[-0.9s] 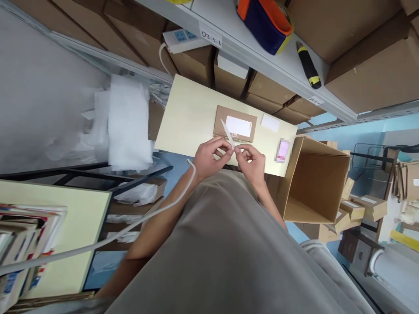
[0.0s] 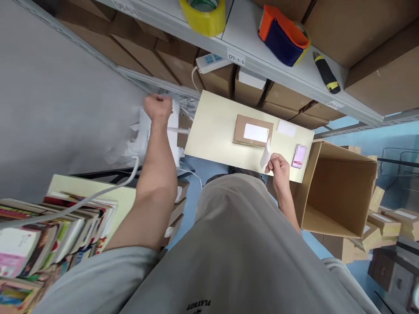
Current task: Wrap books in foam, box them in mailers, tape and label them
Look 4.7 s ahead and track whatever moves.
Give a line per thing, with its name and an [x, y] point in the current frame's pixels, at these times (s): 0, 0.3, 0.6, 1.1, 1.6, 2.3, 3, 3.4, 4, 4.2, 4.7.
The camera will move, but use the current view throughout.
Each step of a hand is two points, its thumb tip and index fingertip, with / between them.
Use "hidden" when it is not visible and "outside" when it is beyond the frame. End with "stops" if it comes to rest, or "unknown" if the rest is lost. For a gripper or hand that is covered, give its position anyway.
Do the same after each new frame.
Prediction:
white adhesive label: [265, 157] [256, 151] [255, 146] [243, 142] [247, 153] [252, 153] [257, 147] [255, 148] [256, 147] [256, 150] [256, 134]
right hand: [270, 156]/[270, 159] [263, 153]/[263, 156] [256, 146]/[257, 149] [237, 164]/[235, 162] [259, 150]/[257, 153] [262, 157]/[260, 160] [268, 152]/[268, 157] [268, 148]/[268, 153] [264, 150]/[265, 155] [266, 148]/[266, 153] [266, 134]/[269, 139]

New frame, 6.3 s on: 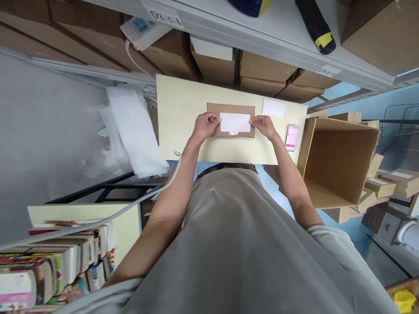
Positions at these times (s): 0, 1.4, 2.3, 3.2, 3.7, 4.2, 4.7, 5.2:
left hand: [220, 120]/[220, 121] [219, 120]/[219, 121] [220, 121]/[219, 121] [227, 121]/[220, 121] [222, 116]/[217, 115] [226, 115]/[221, 111] [232, 128]/[232, 115] [234, 130]/[232, 114]
right hand: [245, 122]/[251, 124] [246, 119]/[250, 124] [246, 120]/[250, 125] [246, 120]/[252, 121] [248, 117]/[252, 123] [245, 113]/[248, 113] [241, 125]/[246, 113] [241, 137]/[243, 123]

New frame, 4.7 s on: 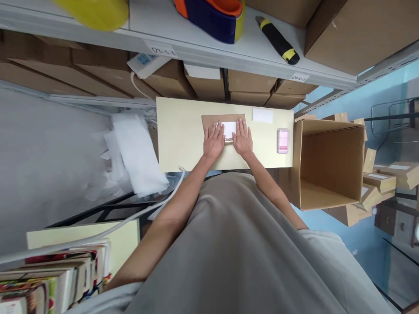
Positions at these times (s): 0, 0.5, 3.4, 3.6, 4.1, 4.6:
brown cardboard mailer box: [224, 128] [224, 128] [278, 153] [310, 152] [310, 156] [296, 144]
left hand: [224, 136]/[224, 125] [227, 137]/[224, 124] [274, 148]/[266, 139] [324, 160]/[324, 148] [312, 173]/[312, 171] [296, 176]/[298, 174]
right hand: [233, 132]/[236, 121] [234, 143]/[235, 130] unknown

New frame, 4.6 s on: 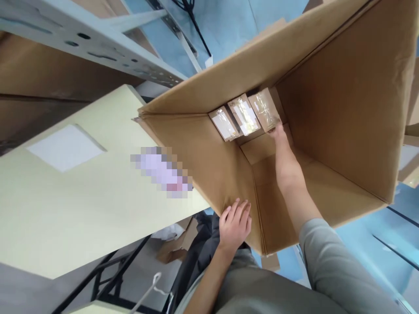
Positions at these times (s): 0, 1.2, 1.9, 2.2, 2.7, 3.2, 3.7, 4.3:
left hand: [246, 213]/[251, 204] outside outside outside outside outside outside unknown
right hand: [277, 119]/[270, 120] outside outside outside outside outside outside unknown

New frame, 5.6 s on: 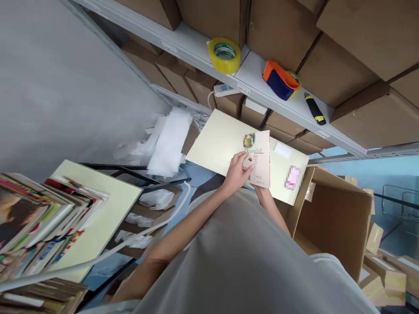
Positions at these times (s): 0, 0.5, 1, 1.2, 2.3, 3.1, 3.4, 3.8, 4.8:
white and pink book titled Beautiful: [256, 158] [246, 160] [236, 156] [223, 141] [224, 130] [239, 139] [232, 135] [239, 139] [234, 136]
left hand: [252, 166]/[250, 154] [242, 167]/[239, 156] [228, 149]/[231, 154] [223, 139]/[224, 142] [220, 135]/[222, 136] [226, 140]/[229, 145] [231, 143]/[230, 142] [238, 162]/[244, 157] [234, 137]/[232, 130]

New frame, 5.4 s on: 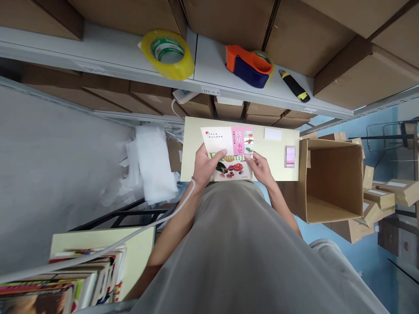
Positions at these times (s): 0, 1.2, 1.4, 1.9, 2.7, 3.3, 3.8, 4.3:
white and pink book titled Beautiful: [230, 154] [224, 149] [231, 142] [231, 149] [234, 152] [232, 147] [227, 150] [241, 148]
left hand: [227, 150]/[221, 142] [225, 157]/[224, 160] [231, 168]/[232, 160] [202, 155]/[203, 158] [213, 154]/[221, 159] [231, 169]/[227, 155] [218, 155]/[215, 152] [236, 163]/[238, 151]
right hand: [246, 156]/[240, 160] [234, 151]/[237, 147] [221, 155]/[228, 150] [237, 153]/[235, 150] [242, 157]/[237, 153] [225, 155]/[225, 153] [234, 152]/[233, 150] [224, 154]/[225, 154]

